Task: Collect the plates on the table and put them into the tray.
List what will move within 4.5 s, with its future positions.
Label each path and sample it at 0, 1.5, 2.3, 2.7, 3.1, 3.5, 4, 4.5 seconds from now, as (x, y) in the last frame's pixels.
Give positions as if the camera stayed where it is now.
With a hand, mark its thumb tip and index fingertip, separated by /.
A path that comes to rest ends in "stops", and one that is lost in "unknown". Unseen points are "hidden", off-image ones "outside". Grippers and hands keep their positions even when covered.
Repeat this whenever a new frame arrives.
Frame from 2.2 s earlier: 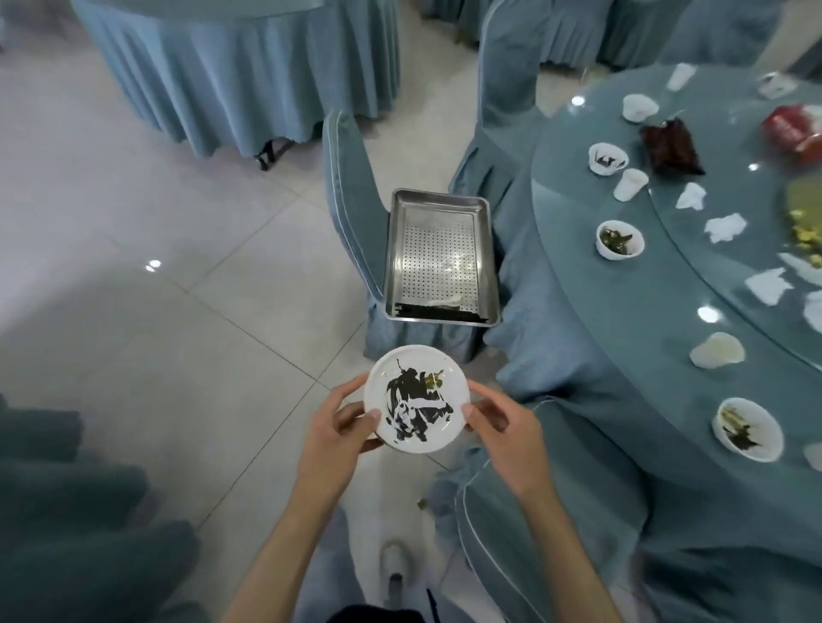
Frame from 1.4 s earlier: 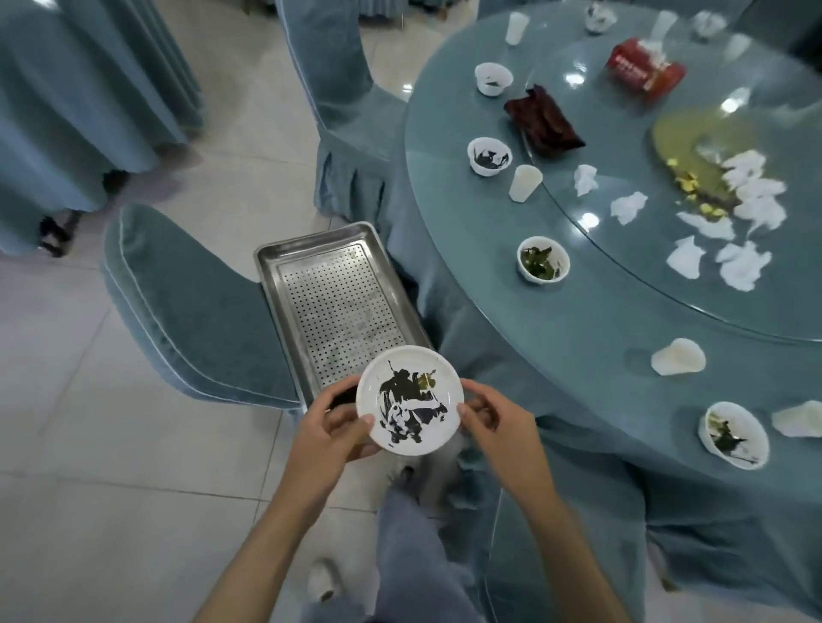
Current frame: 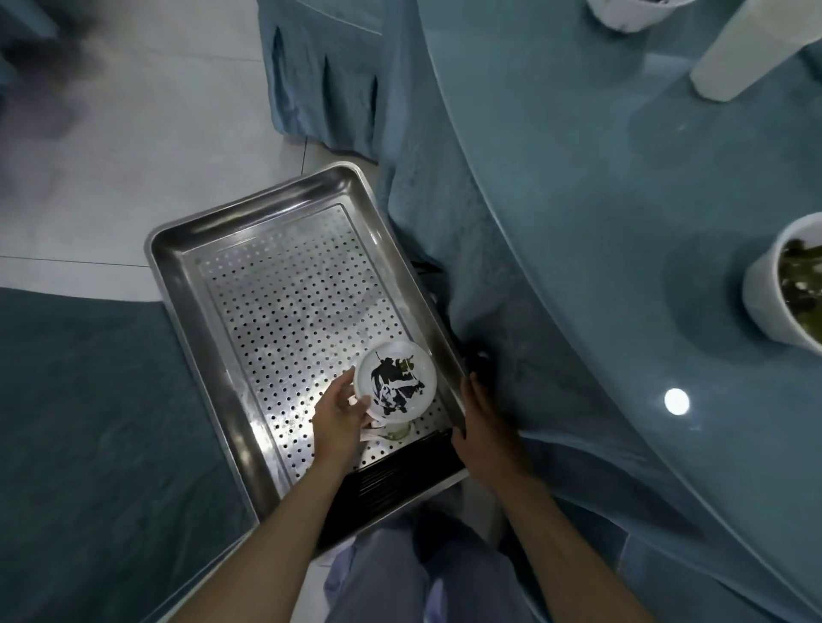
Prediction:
white bowl with green peppers: (794, 283) (794, 283) (794, 283) (794, 283) (794, 283) (808, 278) outside outside
left hand: (368, 400)/(355, 374) (367, 468)/(372, 441) outside/(535, 577) outside outside outside outside outside
right hand: (457, 425)/(468, 371) (458, 458)/(451, 417) outside outside outside outside outside outside

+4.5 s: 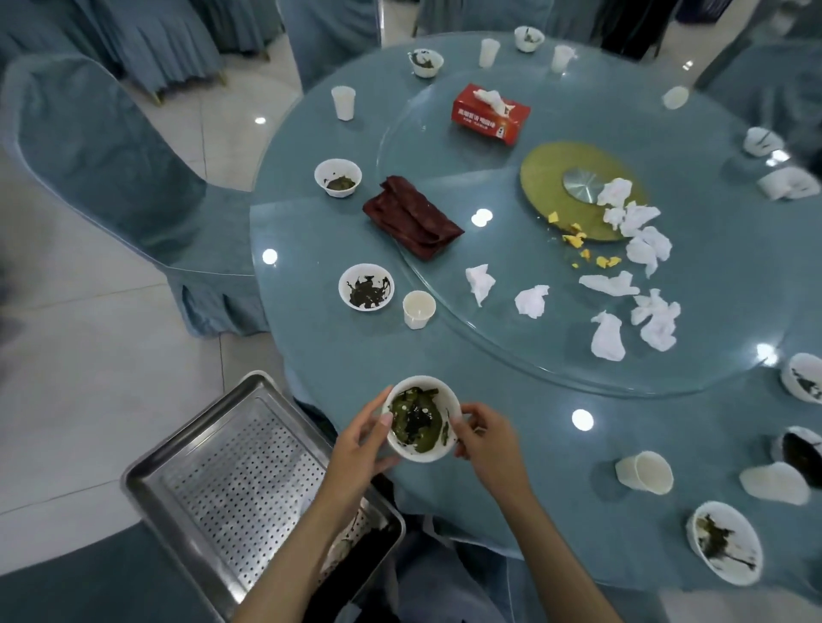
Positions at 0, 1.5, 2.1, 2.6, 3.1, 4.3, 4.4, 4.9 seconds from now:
white bowl with green peppers: (420, 417) (293, 422) (440, 545) hidden hidden hidden hidden hidden
white bowl with dark sauce: (366, 288) (354, 341) (493, 543) outside outside outside outside outside
left hand: (390, 415)/(393, 391) (257, 437)/(248, 410) (430, 544)/(438, 506) outside outside outside outside outside
right hand: (454, 419)/(450, 418) (380, 370)/(375, 387) (532, 587)/outside outside outside outside outside outside

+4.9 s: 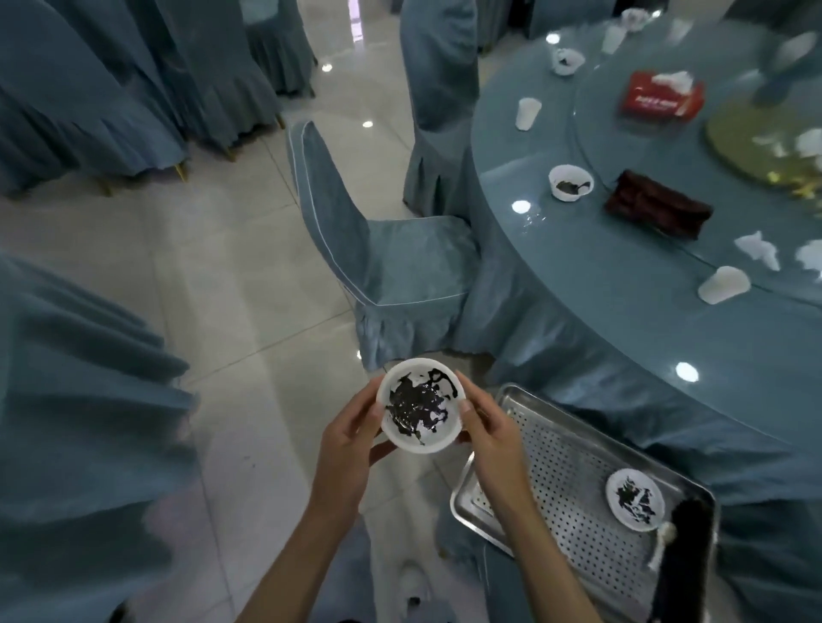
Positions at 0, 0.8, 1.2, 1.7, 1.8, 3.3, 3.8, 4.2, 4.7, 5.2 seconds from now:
white bowl with dark sauce: (420, 405) (444, 193) (484, 149) (477, 143) (467, 140) hidden hidden hidden hidden hidden
white bowl with green and dark leftovers: (570, 182) (570, 182) (570, 182) (569, 175) (561, 170) (320, 75) (297, 41) (351, 17) outside outside
left hand: (383, 402)/(390, 376) (419, 182)/(427, 173) (461, 139)/(466, 133) (455, 135)/(462, 127) (446, 132)/(451, 124) (295, 48)/(308, 49) (283, 20)/(287, 18) outside outside outside
right hand: (462, 402)/(457, 376) (522, 220)/(523, 227) (568, 196)/(557, 203) (571, 193)/(565, 193) (563, 188)/(557, 187) (334, 86)/(347, 82) (300, 55)/(318, 38) (364, 25)/(372, 21) outside (470, 7)/(473, 13)

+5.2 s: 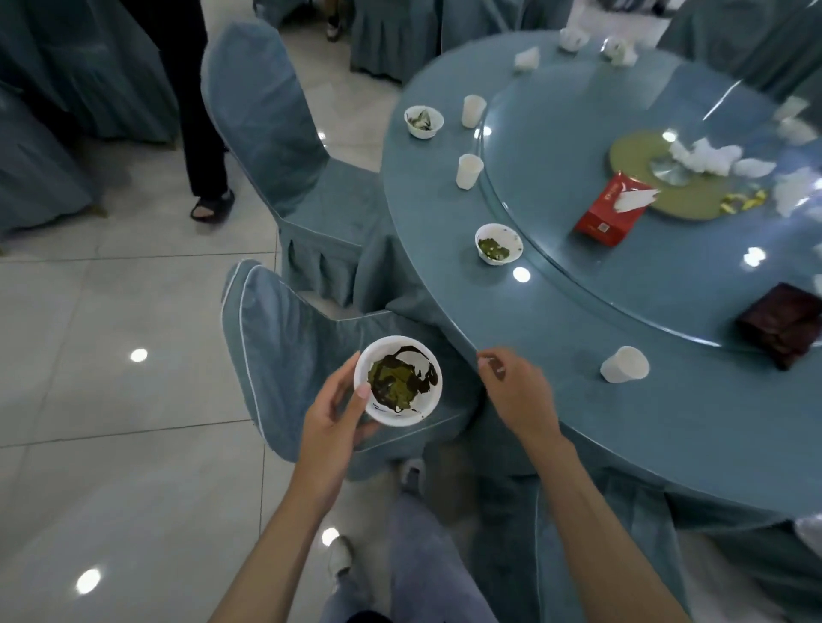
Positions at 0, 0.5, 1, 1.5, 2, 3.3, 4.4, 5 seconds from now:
white bowl with green and dark leftovers: (398, 380) (420, 267) (390, 247) (294, 244) (175, 222) hidden hidden hidden
white bowl with green sauce: (498, 244) (498, 244) (498, 245) (402, 255) (261, 236) (218, 59) (323, 38) outside
white bowl with bright green scraps: (423, 121) (423, 121) (423, 121) (423, 121) (423, 121) (423, 121) (423, 121) (389, 70)
left hand: (367, 387)/(364, 359) (393, 276)/(391, 256) (368, 256)/(366, 238) (271, 252)/(275, 234) (160, 229)/(171, 213) (199, 46)/(210, 38) (308, 29)/(319, 26) outside
right hand: (485, 362)/(482, 358) (497, 272)/(495, 279) (505, 264)/(498, 272) (417, 278)/(407, 288) (285, 255)/(272, 278) (238, 79)/(241, 96) (416, 129)/(406, 137) (386, 80)/(375, 86)

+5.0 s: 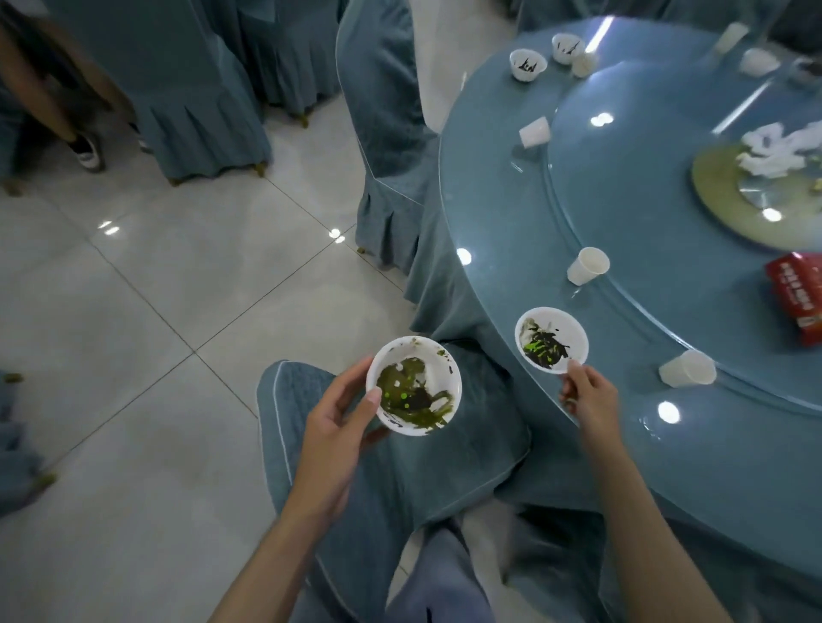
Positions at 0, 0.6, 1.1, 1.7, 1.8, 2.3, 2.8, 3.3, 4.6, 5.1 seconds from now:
white bowl with green sauce: (414, 385) (183, 379) (199, 257) hidden hidden hidden hidden hidden hidden hidden
white bowl with bright green scraps: (551, 340) (278, 339) (260, 264) (267, 152) (263, 124) (302, 44) outside outside outside outside
white bowl with black scraps: (528, 64) (528, 64) (528, 64) (528, 64) (528, 64) (528, 64) (528, 64) (528, 64) (530, 36) outside
left hand: (375, 394)/(375, 361) (145, 381)/(147, 347) (195, 250)/(205, 224) (232, 124)/(252, 120) (236, 103)/(251, 96) (281, 30)/(296, 22) outside outside outside outside
right hand: (571, 364)/(559, 382) (313, 361)/(309, 392) (290, 276)/(291, 306) (302, 168)/(307, 182) (295, 137)/(300, 137) (329, 54)/(333, 51) outside outside (517, 41)/(507, 34) outside

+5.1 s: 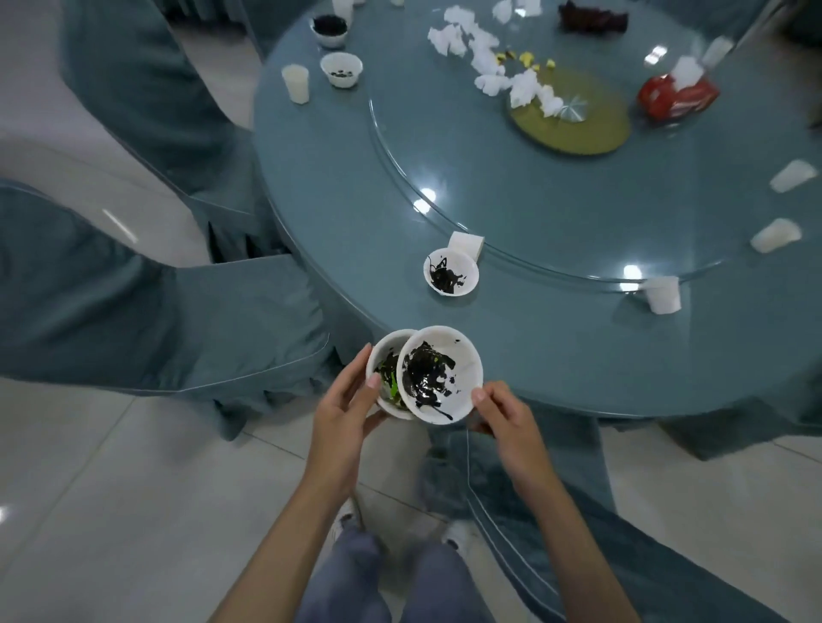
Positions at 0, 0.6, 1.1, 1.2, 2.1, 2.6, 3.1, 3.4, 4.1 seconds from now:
white bowl with black scraps: (439, 374) (384, 367) (402, 311) (406, 296) (365, 216) (310, 210) (192, 242) hidden hidden
white bowl with black scraps: (451, 272) (451, 272) (451, 272) (451, 272) (442, 273) (373, 226) (241, 233) (135, 243) outside
left hand: (377, 378)/(369, 347) (337, 359)/(349, 340) (370, 310)/(372, 282) (377, 295)/(379, 266) (342, 216)/(343, 195) (285, 210)/(295, 190) (179, 238)/(192, 212) (78, 243)/(93, 207) outside
right hand: (474, 393)/(469, 411) (419, 384)/(415, 401) (440, 317)/(438, 302) (445, 299)/(444, 293) (465, 284)/(461, 286) (391, 245)/(389, 241) (271, 246)/(263, 243) (185, 243)/(178, 248) outside

